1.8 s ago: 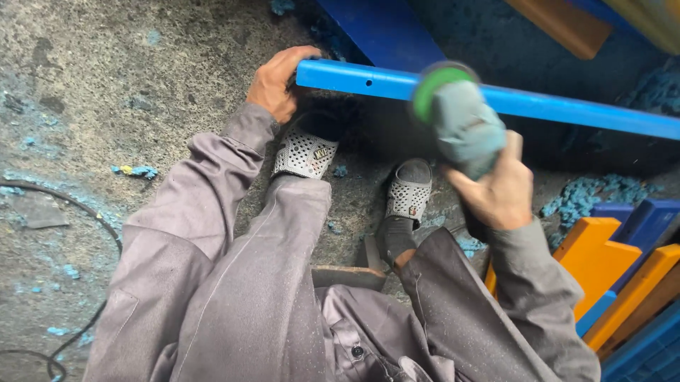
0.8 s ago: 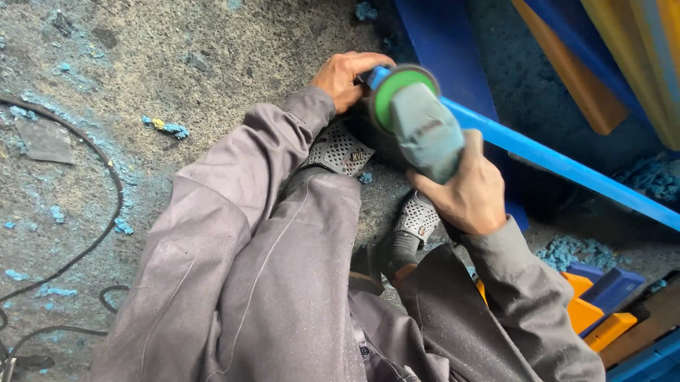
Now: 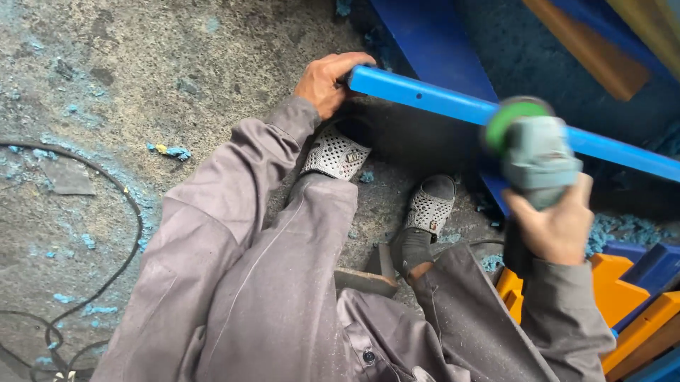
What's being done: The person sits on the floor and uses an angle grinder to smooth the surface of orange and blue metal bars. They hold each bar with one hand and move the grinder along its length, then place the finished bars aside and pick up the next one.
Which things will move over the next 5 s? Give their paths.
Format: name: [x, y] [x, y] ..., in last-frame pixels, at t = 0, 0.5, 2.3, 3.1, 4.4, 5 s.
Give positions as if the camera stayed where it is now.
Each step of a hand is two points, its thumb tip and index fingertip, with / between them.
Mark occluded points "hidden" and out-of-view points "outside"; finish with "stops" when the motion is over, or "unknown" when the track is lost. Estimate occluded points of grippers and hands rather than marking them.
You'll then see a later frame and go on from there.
angle grinder with green disc: [538, 172] [550, 251] [515, 269] [526, 274] [513, 251] [517, 252]
light blue metal bar: [499, 119] [581, 148] hidden [347, 76] [375, 135] [367, 134]
left hand: [353, 90]/[369, 62] [400, 106]/[423, 72] unknown
right hand: [508, 190]/[554, 176] [541, 257]/[547, 244] [514, 270]/[520, 259] [528, 273]/[533, 260] [519, 262]/[509, 217] [518, 269]/[517, 216]

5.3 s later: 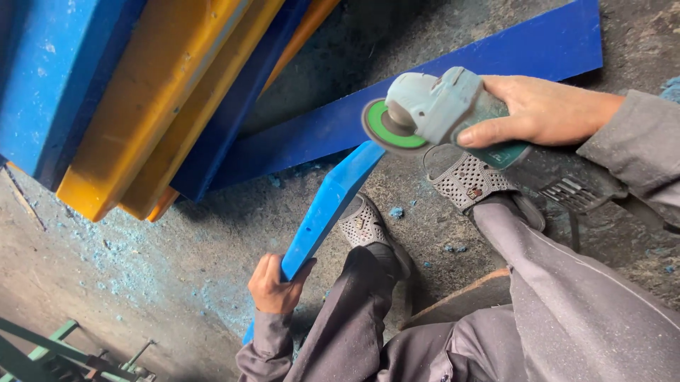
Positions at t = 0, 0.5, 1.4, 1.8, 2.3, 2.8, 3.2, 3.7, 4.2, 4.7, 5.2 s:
angle grinder with green disc: [478, 127] [467, 146] [479, 147] [505, 125] [571, 98] [358, 162] [387, 104] [396, 90] outside outside [346, 170]
light blue metal bar: [310, 231] [313, 237] [311, 234] [308, 227] [311, 179] [327, 160] [320, 180] [321, 185] [319, 185] [336, 166] [335, 161]
left hand: [314, 262]/[288, 263] [318, 261]/[291, 265] [318, 259]/[290, 262] [311, 255]/[286, 255] [340, 161]/[320, 144] [314, 208]/[296, 200] [317, 208]/[301, 204] [319, 207]/[301, 201] [318, 206]/[304, 204] [310, 228]/[296, 219] [304, 228]/[290, 221]
right hand: [463, 144]/[453, 101] [454, 179]/[433, 112] [463, 183]/[440, 110] [491, 148]/[493, 96] [549, 140]/[547, 83] [382, 197]/[374, 143] [413, 145]/[415, 83] [422, 138]/[421, 70] [451, 15]/outside [534, 22]/outside [384, 191]/[370, 141]

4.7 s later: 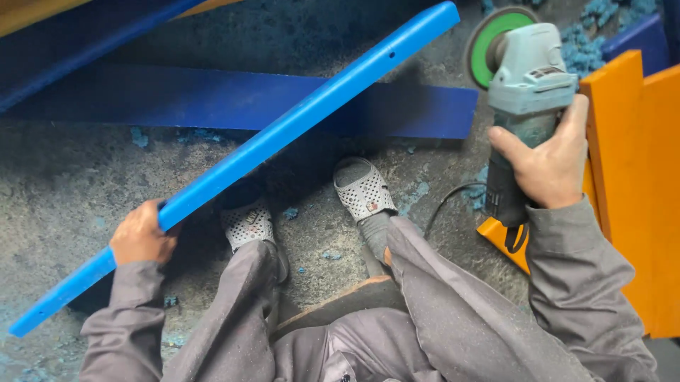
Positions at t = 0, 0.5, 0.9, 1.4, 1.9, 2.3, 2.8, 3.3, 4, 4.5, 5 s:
angle grinder with green disc: [528, 111] [322, 173] [513, 60] [551, 137] [526, 131] [562, 70] [444, 98] [383, 128] [588, 7] [437, 93] [233, 214]
light blue metal bar: [244, 159] [241, 153] [253, 154] [303, 129] [364, 87] [377, 81] [368, 88] [325, 112] [371, 72] [331, 104] [303, 136]
left hand: [180, 220]/[164, 204] [168, 217]/[150, 204] [169, 228]/[154, 212] [231, 184]/[225, 168] [228, 173]/[221, 157] [221, 191]/[215, 169] [218, 191]/[213, 173] [217, 210]/[207, 190] [204, 203]/[193, 187] [203, 194]/[189, 180] [205, 203]/[191, 188]
right hand: [494, 133]/[549, 107] [348, 206]/[363, 157] [487, 102]/[549, 57] [518, 147]/[567, 108] [496, 153]/[540, 123] [533, 103]/[586, 72] [426, 138]/[467, 95] [392, 169]/[412, 113] [562, 56]/[616, 17] [424, 126]/[460, 85] [258, 242]/[238, 195]

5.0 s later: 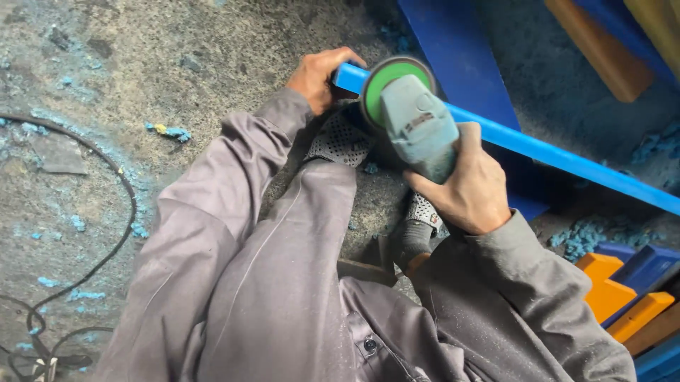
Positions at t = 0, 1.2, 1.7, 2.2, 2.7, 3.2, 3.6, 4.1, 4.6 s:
angle grinder with green disc: [423, 136] [393, 126] [527, 199] [525, 192] [521, 194] [574, 272] [586, 229] [578, 236] [570, 241]
light blue metal bar: [510, 140] [503, 137] [490, 134] [557, 159] [527, 160] [476, 136] [520, 128] [512, 147] [483, 133]
left hand: [342, 84]/[361, 63] [345, 94]/[360, 67] [345, 93]/[357, 70] [361, 83]/[372, 61] [369, 74]/[371, 53] [357, 73]/[367, 44] [401, 94]/[425, 52] [355, 81]/[388, 59] outside
right hand: [410, 175]/[455, 130] [389, 172]/[434, 125] [495, 214]/[545, 207] [496, 218]/[549, 207] [499, 226]/[549, 219] [579, 252]/[598, 262] [566, 234]/[584, 232] [571, 248]/[570, 229] [568, 255]/[565, 231]

